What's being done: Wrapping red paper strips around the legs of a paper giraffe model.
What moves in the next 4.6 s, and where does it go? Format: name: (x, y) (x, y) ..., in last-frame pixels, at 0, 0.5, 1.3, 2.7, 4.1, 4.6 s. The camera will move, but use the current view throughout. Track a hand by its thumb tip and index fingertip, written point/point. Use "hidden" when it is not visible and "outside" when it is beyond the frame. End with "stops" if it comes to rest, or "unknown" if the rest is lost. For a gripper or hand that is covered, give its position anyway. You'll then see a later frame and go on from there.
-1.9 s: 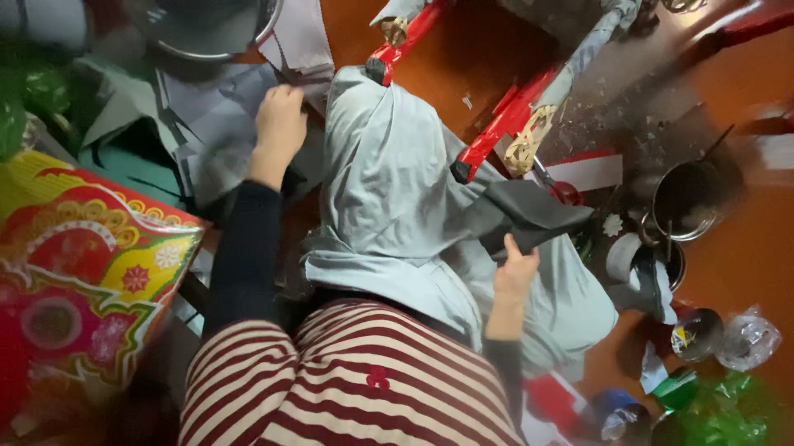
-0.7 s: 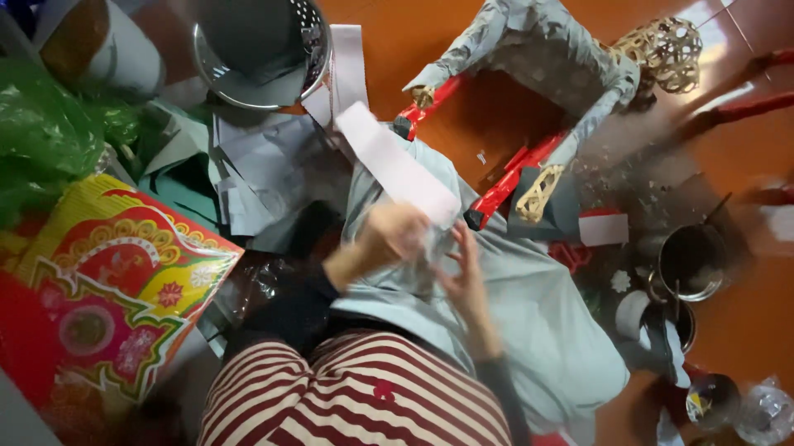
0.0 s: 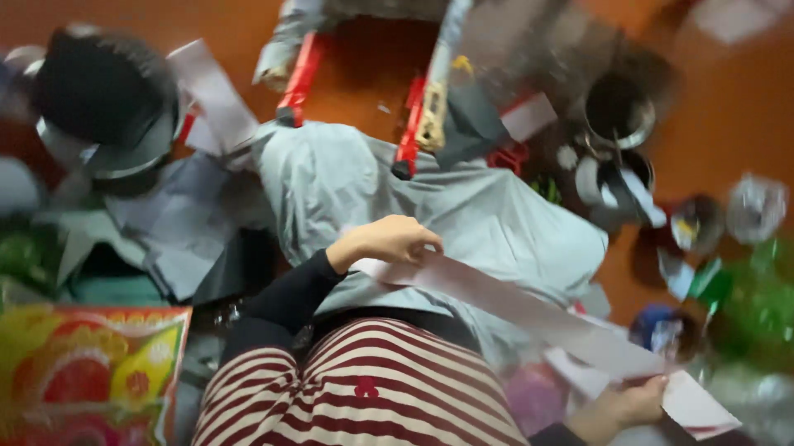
paper-covered giraffe model: (378, 10) outside (438, 5) (406, 19) (416, 22) (416, 24)
black paper square: (471, 121) (471, 121) (477, 184) (410, 180) (429, 169) (443, 174)
long red paper strip with white back: (546, 316) (484, 290) stops
bunch of red paper strips with white backs: (546, 316) (428, 283) stops
left hand: (418, 266)/(437, 255) (416, 183)/(418, 183) (411, 156)/(433, 165) (385, 170)/(409, 178) (440, 138)/(428, 126) (459, 140)/(448, 125)
right hand: (665, 374)/(655, 365) (552, 268)/(560, 261) (463, 205)/(478, 183) (459, 237)/(481, 194) (457, 149)/(456, 153) (495, 149)/(484, 148)

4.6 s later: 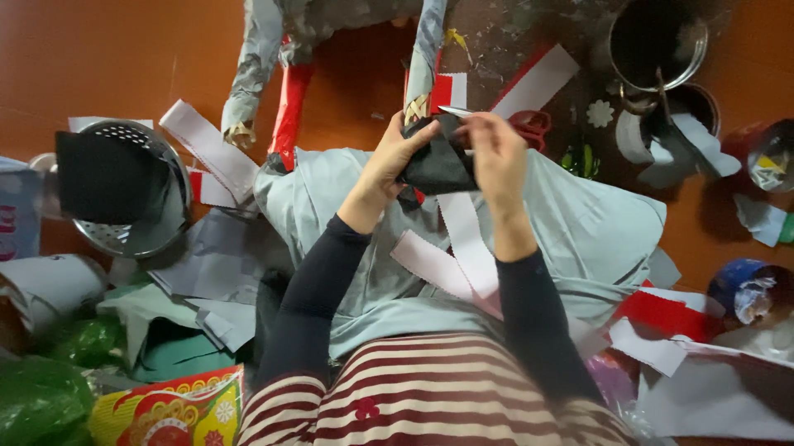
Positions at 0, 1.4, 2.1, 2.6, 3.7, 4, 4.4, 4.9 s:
paper-covered giraffe model: (354, 12) (355, 19) outside outside outside outside outside outside
black paper square: (437, 156) (419, 157) (415, 153) (406, 154) (419, 162) (425, 162) (420, 150) (413, 166)
long red paper strip with white back: (468, 242) (468, 242) (472, 239) (459, 242) (666, 190) (656, 200) (555, 158) (497, 144)
left hand: (433, 121)/(424, 105) (431, 126)/(432, 114) (436, 142)/(428, 119) (429, 144)/(430, 113) (437, 144)/(434, 120) (439, 137)/(434, 128) (431, 113)/(430, 103) (392, 103)/(422, 96)
right hand: (475, 119)/(465, 121) (428, 144)/(429, 135) (464, 233)/(486, 206) (456, 239)/(485, 202) (625, 51)/(641, 44) (619, 53)/(617, 48) (494, 127)/(494, 98) (426, 149)/(411, 119)

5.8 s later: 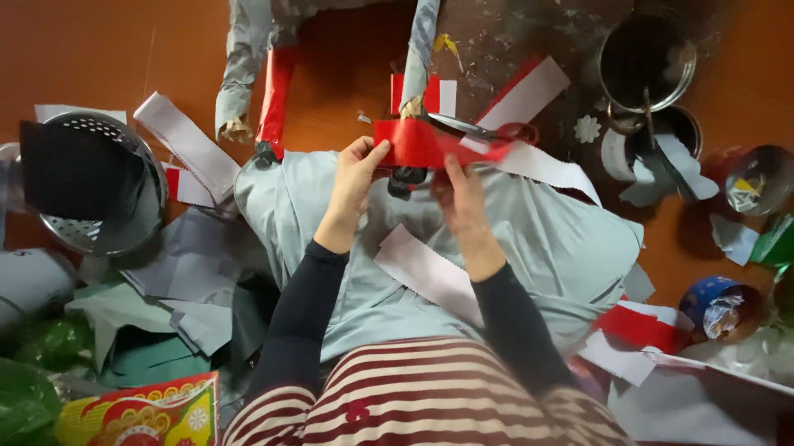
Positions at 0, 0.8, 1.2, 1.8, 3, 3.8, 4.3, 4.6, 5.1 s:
paper-covered giraffe model: (341, 7) (332, 6) outside outside outside outside outside outside outside
black paper square: (404, 180) (410, 180) (412, 183) (413, 182) (402, 187) (397, 194) stops
long red paper strip with white back: (478, 151) (470, 146) (479, 148) (488, 148) (361, 137) (511, 128) (440, 128) (432, 131) (372, 92)
left hand: (384, 141)/(387, 147) (410, 152)/(403, 129) (424, 160)/(413, 138) (402, 141)/(408, 117) (334, 126)/(362, 112) (411, 134)/(380, 92) (422, 148)/(384, 89) (419, 148)/(389, 92) (421, 146)/(400, 101)
right hand: (456, 153)/(433, 146) (438, 151)/(441, 141) (445, 166)/(427, 152) (398, 118)/(389, 122) (393, 128)/(392, 126) (435, 127)/(429, 120) (451, 90)/(449, 70) (427, 60)/(420, 47) (404, 105)/(397, 107)

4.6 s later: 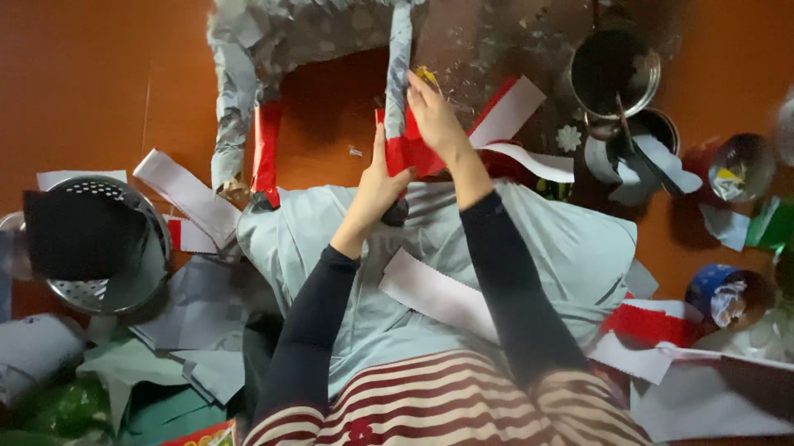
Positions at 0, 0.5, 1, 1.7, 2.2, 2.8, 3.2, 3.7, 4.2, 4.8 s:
black paper square: (395, 213) (398, 217) (399, 218) (391, 214) (393, 223) (399, 220) (401, 232) (398, 230) (389, 230) (403, 235)
long red paper strip with white back: (422, 155) (363, 124) (334, 121) (425, 123) (418, 141) (408, 146) (371, 134) (459, 72) (427, 123) (386, 129)
left hand: (411, 172)/(378, 123) (413, 170)/(389, 130) (326, 103)/(270, 77) (404, 141)/(371, 110) (412, 158)/(377, 115) (425, 162)/(389, 115) (391, 135)/(335, 92) (447, 103)/(448, 57) (407, 136)/(375, 103) (422, 162)/(381, 96)
right hand: (410, 91)/(404, 80) (394, 134)/(387, 136) (392, 137)/(400, 123) (438, 126)/(426, 121) (408, 77)/(403, 70) (403, 106)/(399, 128) (405, 117)/(392, 126) (420, 134)/(425, 125) (458, 135)/(448, 148) (398, 90)/(379, 103)

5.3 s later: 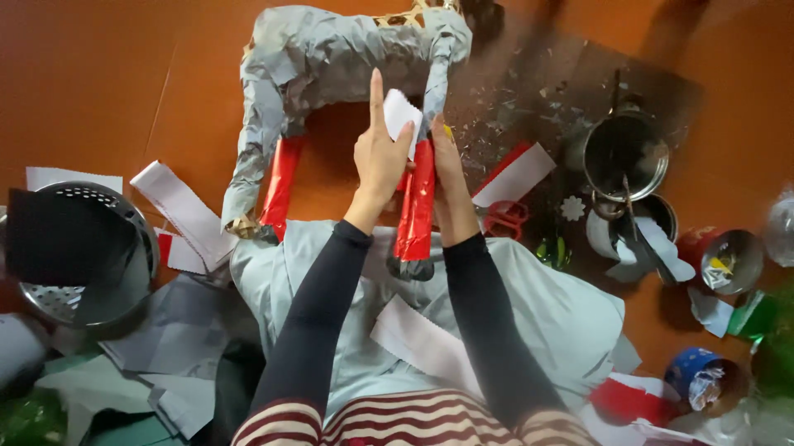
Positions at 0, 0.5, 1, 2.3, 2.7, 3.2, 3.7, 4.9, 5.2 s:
paper-covered giraffe model: (357, 62) (339, 65) (327, 59) (333, 59) (337, 67) (337, 72) (340, 70) (340, 64) (341, 71)
black paper square: (414, 269) (404, 270) (394, 263) (410, 251) (410, 252) (411, 253) (409, 261) (411, 251) (414, 257)
long red paper strip with white back: (409, 142) (409, 200) (432, 130) (406, 180) (407, 191) (406, 182) (410, 186) (410, 179) (413, 171)
thin glue stick: (629, 204) (629, 204) (629, 204) hidden (625, 186) (585, 173) (441, 152) hidden hidden
left hand: (410, 126)/(369, 73) (451, 88)/(463, 21) (421, 144)/(391, 108) (417, 103)/(430, 76) (424, 96)/(428, 77) (421, 91)/(428, 84) (413, 104)/(419, 81) (430, 90)/(434, 88) (425, 100)/(432, 98)
right hand: (438, 117)/(410, 129) (408, 151)/(434, 120) (429, 141)/(422, 148) (567, 160)/(587, 149) (630, 199)/(630, 181) (580, 206)/(575, 197) (472, 177)/(468, 161) (438, 126)/(425, 136) (437, 128)/(439, 125)

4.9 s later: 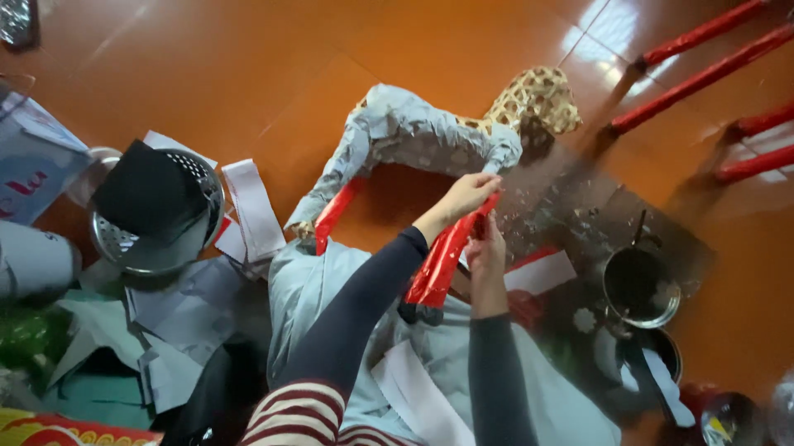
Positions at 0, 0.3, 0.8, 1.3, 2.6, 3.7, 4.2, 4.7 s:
paper-covered giraffe model: (432, 139) (430, 144) (429, 136) (436, 133) (460, 151) (524, 176) stops
black paper square: (428, 315) (428, 321) (430, 310) (432, 313) (542, 281) hidden (690, 336) (690, 336)
long red paper strip with white back: (453, 248) (458, 241) (456, 243) (458, 236) (536, 215) (610, 237) stops
bunch of red paper strips with white backs: (419, 396) (419, 396) (419, 396) (419, 396) (419, 396) (440, 407) (465, 430) (465, 430)
left hand: (499, 180)/(502, 181) (492, 187)/(497, 187) (480, 207)/(470, 192) (473, 225)/(452, 182) (360, 227)/(373, 230) (383, 355)/(400, 352) (371, 270)/(371, 267) (360, 263)/(360, 260)
right hand: (493, 211)/(480, 216) (492, 213)/(494, 211) (504, 217)/(512, 212) (488, 183)/(476, 182) (565, 283)/(546, 264) (452, 375)/(458, 361) outside outside

